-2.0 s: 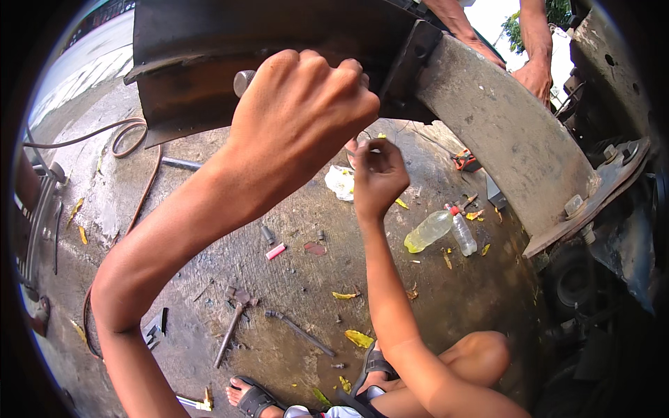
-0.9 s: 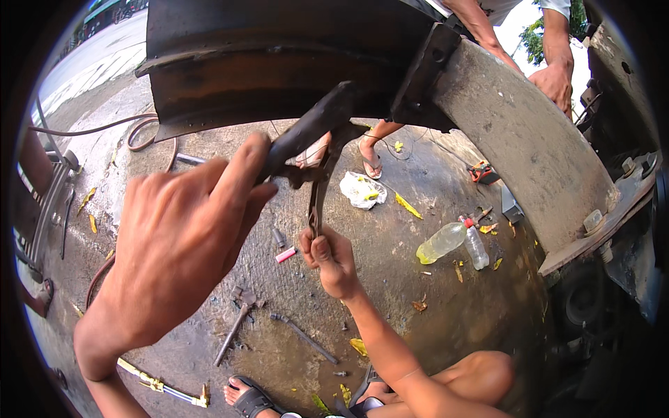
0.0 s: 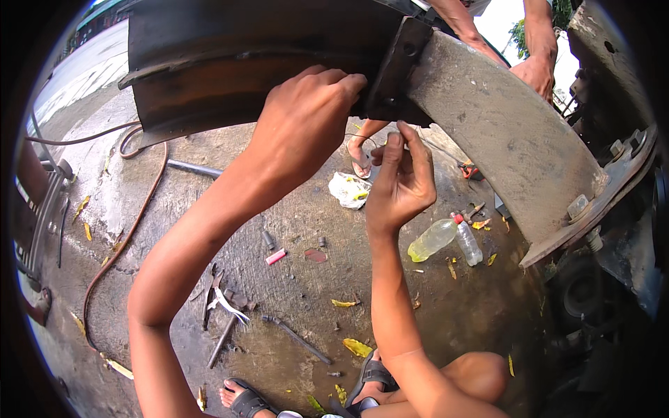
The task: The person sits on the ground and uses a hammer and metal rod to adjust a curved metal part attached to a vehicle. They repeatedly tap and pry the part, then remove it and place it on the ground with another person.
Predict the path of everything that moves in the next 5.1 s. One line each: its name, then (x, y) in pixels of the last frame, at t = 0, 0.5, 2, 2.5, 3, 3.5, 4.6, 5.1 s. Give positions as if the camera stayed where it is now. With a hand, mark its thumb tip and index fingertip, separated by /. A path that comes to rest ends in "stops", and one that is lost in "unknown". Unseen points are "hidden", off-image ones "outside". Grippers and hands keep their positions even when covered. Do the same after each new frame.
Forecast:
rusty steel channel beam: (277, 52) (277, 52) (277, 52) (277, 52) (277, 52) hidden (220, 85) (186, 94)
left hand: (346, 112)/(354, 89) (344, 101)/(353, 90) (355, 102)/(352, 98) (361, 97)/(360, 102) (358, 98)/(350, 96) (385, 98)/(394, 99) (115, 79)/(143, 32) (111, 93)/(129, 64)
right hand: (384, 144)/(389, 130) (376, 130)/(384, 106) (362, 139)/(386, 112) (367, 135)/(387, 108) (360, 132)/(386, 108) (371, 151)/(382, 129) (304, 59)/(311, 49) unknown

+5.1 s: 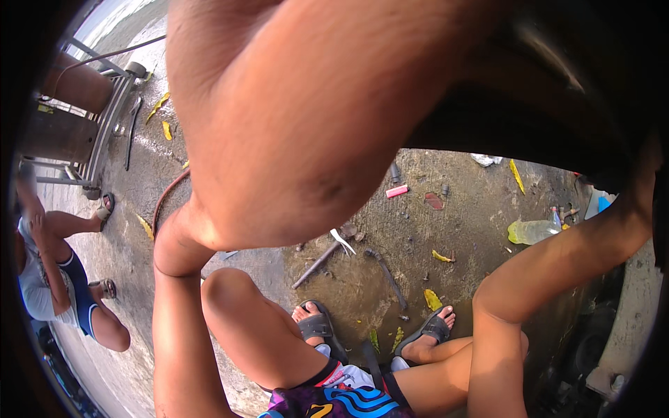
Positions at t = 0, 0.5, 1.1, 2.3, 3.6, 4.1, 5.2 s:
rusty steel channel beam: (512, 94) (484, 68) (486, 40) (610, 78) hidden hidden hidden
left hand: outside outside (357, 1)/outside (541, 79)/(514, 1) (530, 150)/(507, 235) (531, 104)/(508, 206) (520, 146)/(504, 173)

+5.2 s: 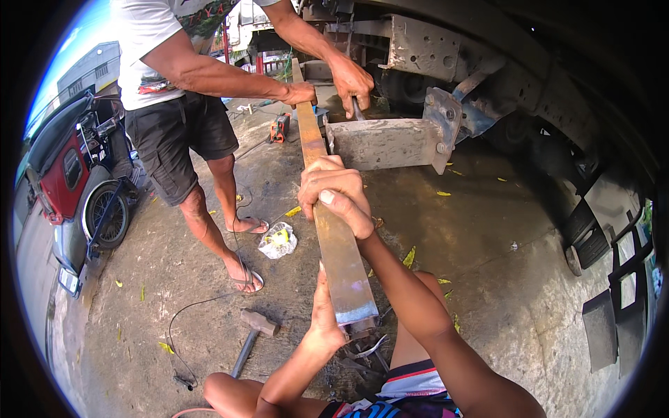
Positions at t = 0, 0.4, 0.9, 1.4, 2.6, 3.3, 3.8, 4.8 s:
left hand: (338, 269)/(350, 275) (338, 262)/(350, 270) (336, 269)/(345, 275) (332, 259)/(355, 262) (318, 255)/(360, 261) (321, 256)/(356, 254) (321, 260)/(352, 260) (330, 268)/(350, 271)

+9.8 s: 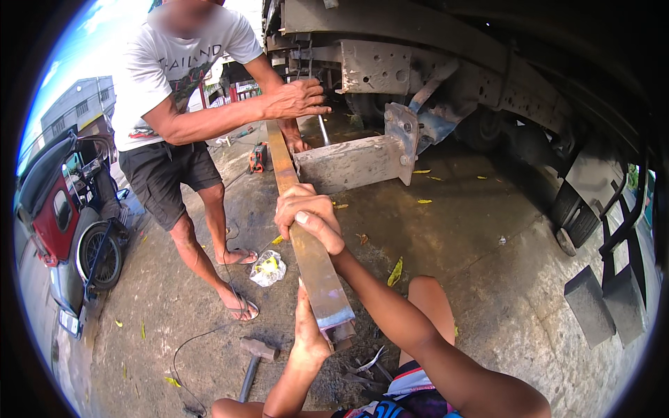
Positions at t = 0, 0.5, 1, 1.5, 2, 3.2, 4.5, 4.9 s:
rusty steel channel beam: (291, 186) (291, 187) (291, 188) (289, 187) (299, 201) (301, 222) (302, 210) (300, 208)
left hand: (315, 287)/(332, 288) (318, 286)/(333, 286) (310, 282)/(334, 282) (306, 281)/(335, 280) (296, 277)/(336, 282) (313, 287)/(328, 290) (314, 282)/(337, 281) (314, 281)/(337, 282)

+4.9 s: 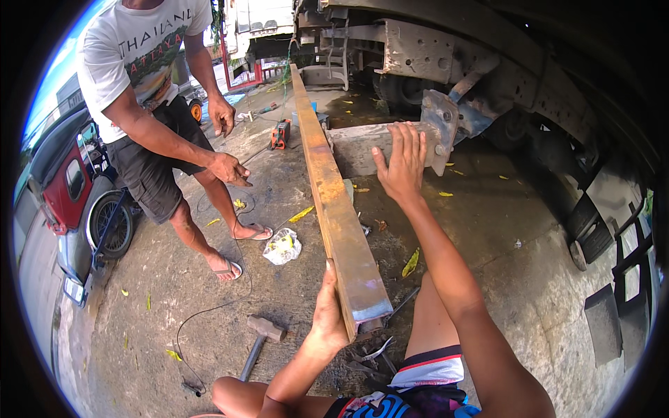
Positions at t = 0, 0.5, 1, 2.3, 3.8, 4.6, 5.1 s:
rusty steel channel beam: (328, 188) (329, 186) (332, 189) (310, 194) (271, 267) (293, 274) (304, 264)
left hand: (336, 267)/(359, 270) (338, 268)/(359, 271) (328, 260)/(366, 267) (317, 245)/(359, 243) (310, 336)/(320, 326) (312, 326)/(307, 323) (263, 259)/(263, 255)
right hand: (374, 149)/(392, 126) (372, 149)/(393, 127) (376, 149)/(394, 126) (382, 159)/(398, 123) (292, 366)/(296, 348) (329, 370)/(328, 355) (339, 371)/(342, 358)

